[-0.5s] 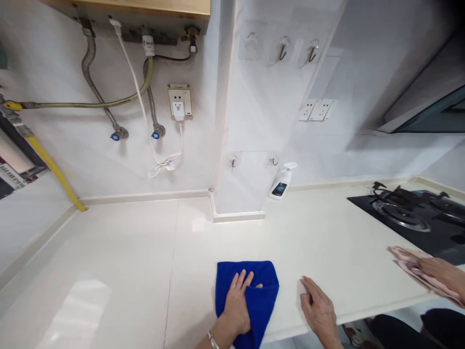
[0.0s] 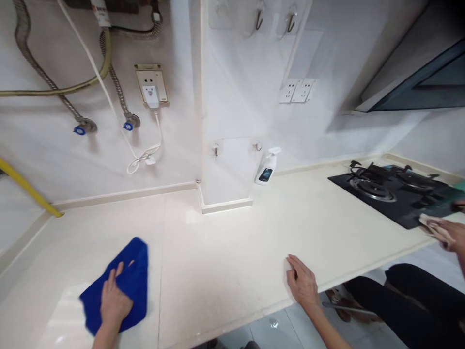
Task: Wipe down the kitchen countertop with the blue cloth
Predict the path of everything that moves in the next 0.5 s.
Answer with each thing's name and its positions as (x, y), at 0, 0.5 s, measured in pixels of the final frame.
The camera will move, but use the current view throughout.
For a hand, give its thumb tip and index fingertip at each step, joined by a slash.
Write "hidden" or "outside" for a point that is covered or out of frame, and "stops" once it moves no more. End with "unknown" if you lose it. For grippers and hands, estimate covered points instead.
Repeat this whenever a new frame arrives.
blue cloth: (118, 289) (164, 284)
left hand: (129, 283)/(131, 265) (177, 283)/(178, 261)

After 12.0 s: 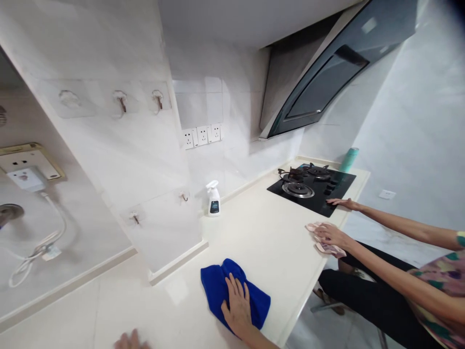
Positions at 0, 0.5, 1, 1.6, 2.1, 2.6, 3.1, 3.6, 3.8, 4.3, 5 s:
blue cloth: (234, 294) (235, 307) (222, 320) (204, 343) outside outside outside stops
right hand: (228, 303)/(225, 280) (246, 321)/(233, 307) (253, 328)/(243, 311) (241, 332)/(236, 316) (256, 340)/(247, 324) (256, 339)/(248, 323) (256, 343)/(249, 326) (260, 336)/(254, 321) (270, 318)/(268, 303) stops

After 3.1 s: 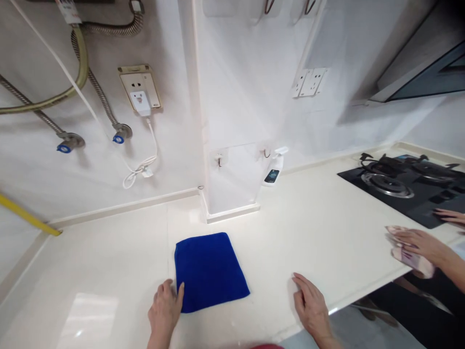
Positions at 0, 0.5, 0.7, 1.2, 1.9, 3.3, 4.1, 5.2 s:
blue cloth: (209, 270) (210, 271) (209, 272) (209, 272) (210, 271) (210, 275) (209, 273) (85, 336)
left hand: (180, 282)/(175, 283) (182, 302)/(183, 305) (185, 301)/(182, 299) (178, 302)/(178, 297) (182, 289)/(180, 298) (179, 249)/(177, 251) (223, 257)/(221, 242) (106, 302)/(93, 298)
right hand: (299, 292)/(294, 279) (302, 290)/(297, 277) (315, 282)/(315, 271) stops

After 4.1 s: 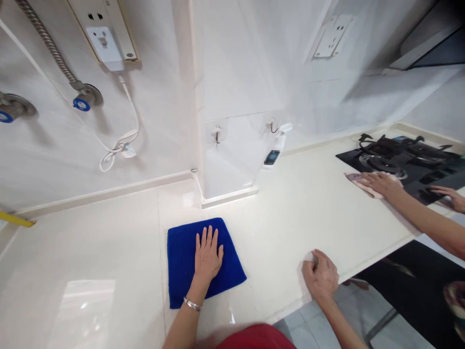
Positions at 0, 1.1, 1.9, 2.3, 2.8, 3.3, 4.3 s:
blue cloth: (203, 261) (68, 335) (159, 265) (199, 246) (225, 285) (147, 331) (41, 342)
left hand: (218, 244)/(215, 229) (89, 298)/(75, 294) (179, 241)/(169, 229) (217, 231)/(209, 217) (250, 281)/(244, 255) (165, 305)/(161, 283) (52, 315)/(27, 325)

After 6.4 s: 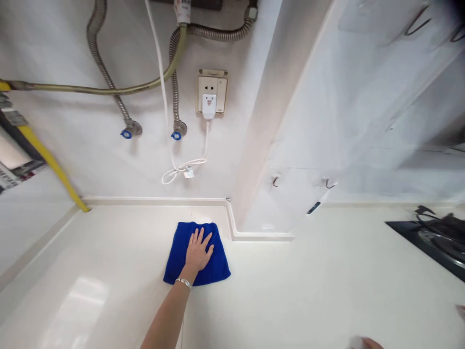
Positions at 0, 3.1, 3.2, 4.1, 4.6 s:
blue cloth: (196, 254) (141, 231) (148, 231) (222, 289) (252, 329)
left hand: (211, 245)/(211, 233) (162, 215)/(150, 210) (167, 216)/(157, 210) (240, 281)/(240, 260) (274, 332)/(276, 302)

